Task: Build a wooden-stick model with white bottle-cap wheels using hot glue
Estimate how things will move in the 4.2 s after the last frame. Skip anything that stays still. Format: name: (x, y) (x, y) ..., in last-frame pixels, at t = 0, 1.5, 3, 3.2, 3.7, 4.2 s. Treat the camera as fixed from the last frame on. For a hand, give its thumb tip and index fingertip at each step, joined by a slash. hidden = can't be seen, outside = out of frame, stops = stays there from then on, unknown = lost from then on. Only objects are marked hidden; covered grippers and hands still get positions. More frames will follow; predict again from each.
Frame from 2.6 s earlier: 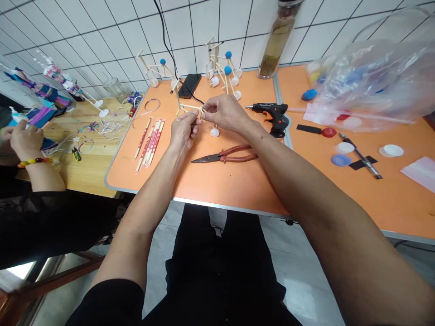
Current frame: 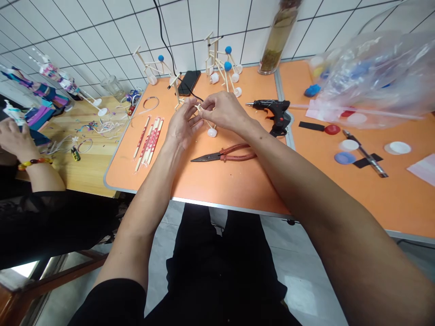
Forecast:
wooden-stick tricycle model with white bottle-cap wheels: (196, 108) (194, 108) (205, 111) (206, 111) (207, 105) (207, 106)
left hand: (188, 88)/(196, 100) (186, 90)/(196, 100) (210, 107)/(208, 103) (211, 106)/(210, 102) (212, 92)/(212, 103) (210, 85)/(211, 102)

